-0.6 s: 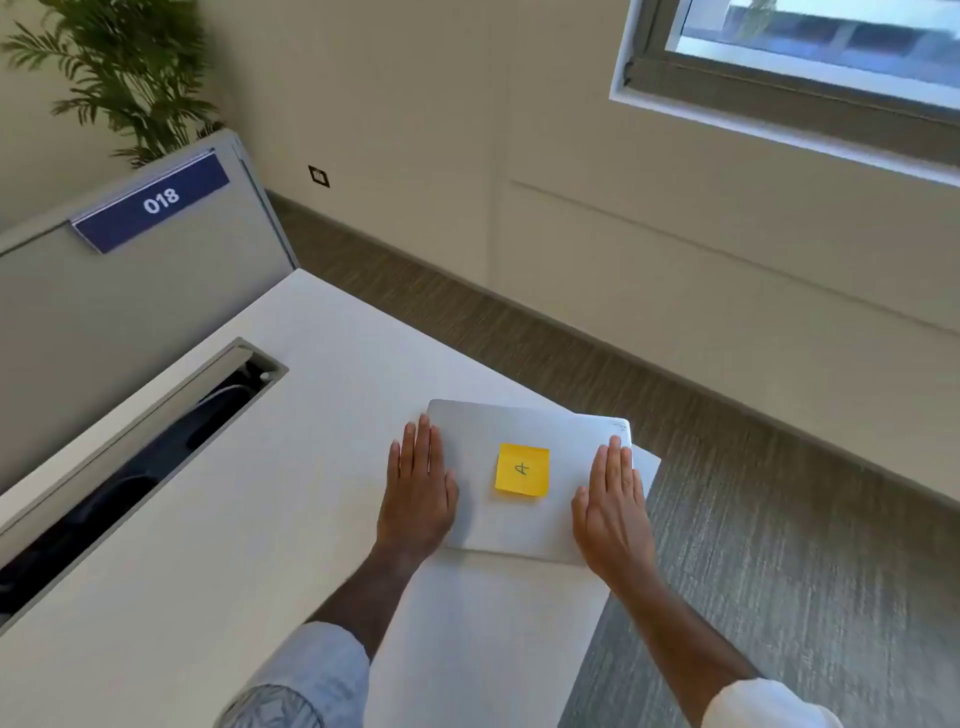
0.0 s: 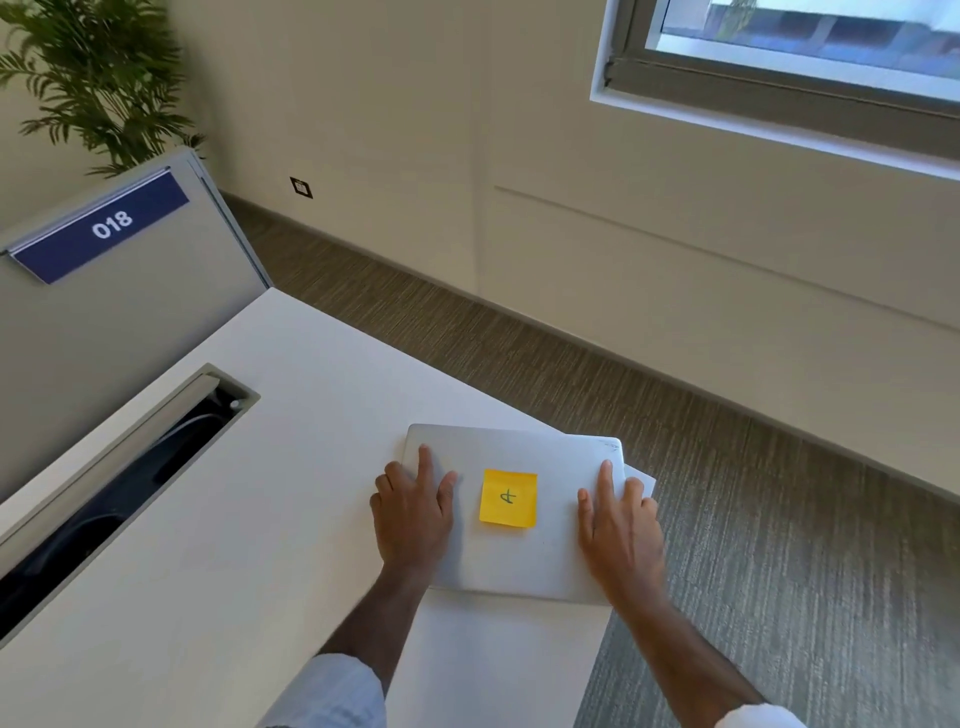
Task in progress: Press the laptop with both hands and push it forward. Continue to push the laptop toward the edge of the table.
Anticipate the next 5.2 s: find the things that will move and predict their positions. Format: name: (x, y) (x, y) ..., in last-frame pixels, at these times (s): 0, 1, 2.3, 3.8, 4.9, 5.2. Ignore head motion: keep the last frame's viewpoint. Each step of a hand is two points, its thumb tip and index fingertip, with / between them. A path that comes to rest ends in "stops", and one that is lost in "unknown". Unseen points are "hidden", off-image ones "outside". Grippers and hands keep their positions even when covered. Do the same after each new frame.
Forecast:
silver laptop with yellow sticky note: (510, 509) (512, 512) (362, 579) outside outside outside
left hand: (451, 482)/(422, 462) (453, 469)/(410, 443) (271, 551)/(216, 523) outside outside outside
right hand: (585, 499)/(611, 474) (583, 486)/(612, 461) (442, 527)/(472, 485) outside outside outside

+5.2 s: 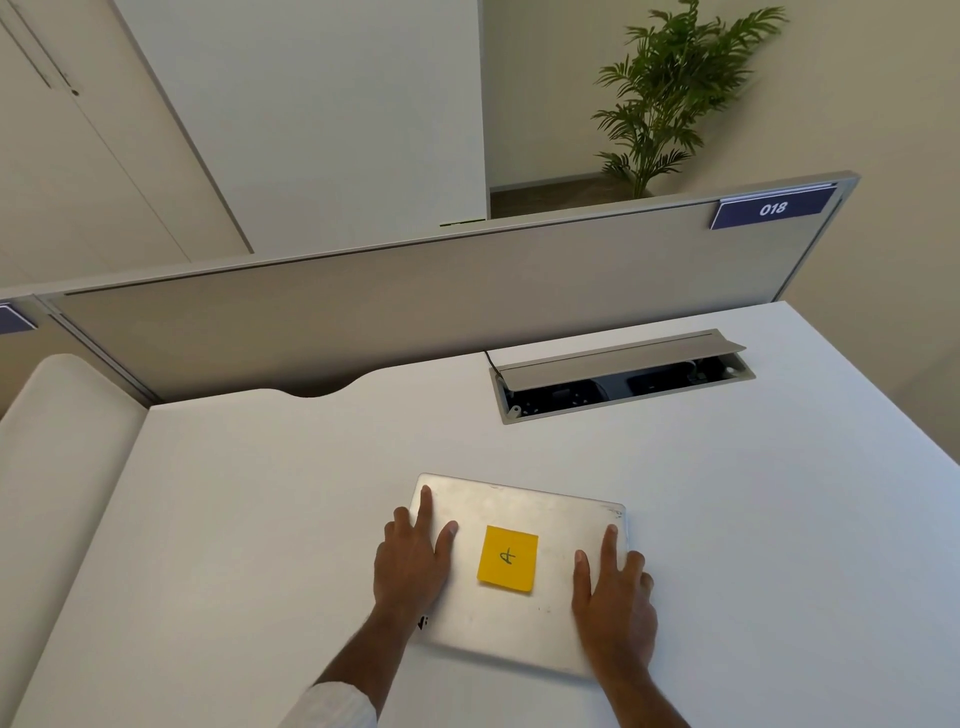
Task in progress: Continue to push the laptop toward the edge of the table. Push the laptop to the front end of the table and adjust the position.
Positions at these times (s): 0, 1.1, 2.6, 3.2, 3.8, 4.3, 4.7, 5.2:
silver laptop with yellow sticky note: (514, 570) (513, 576) (498, 575) (492, 579) stops
left hand: (449, 526)/(418, 491) (446, 534)/(419, 518) (419, 542)/(374, 519) (404, 562)/(372, 537) (412, 572)/(384, 551) stops
right hand: (582, 560)/(614, 537) (576, 568)/(609, 546) (567, 538)/(593, 505) (557, 537)/(580, 506) (562, 547)/(583, 519) stops

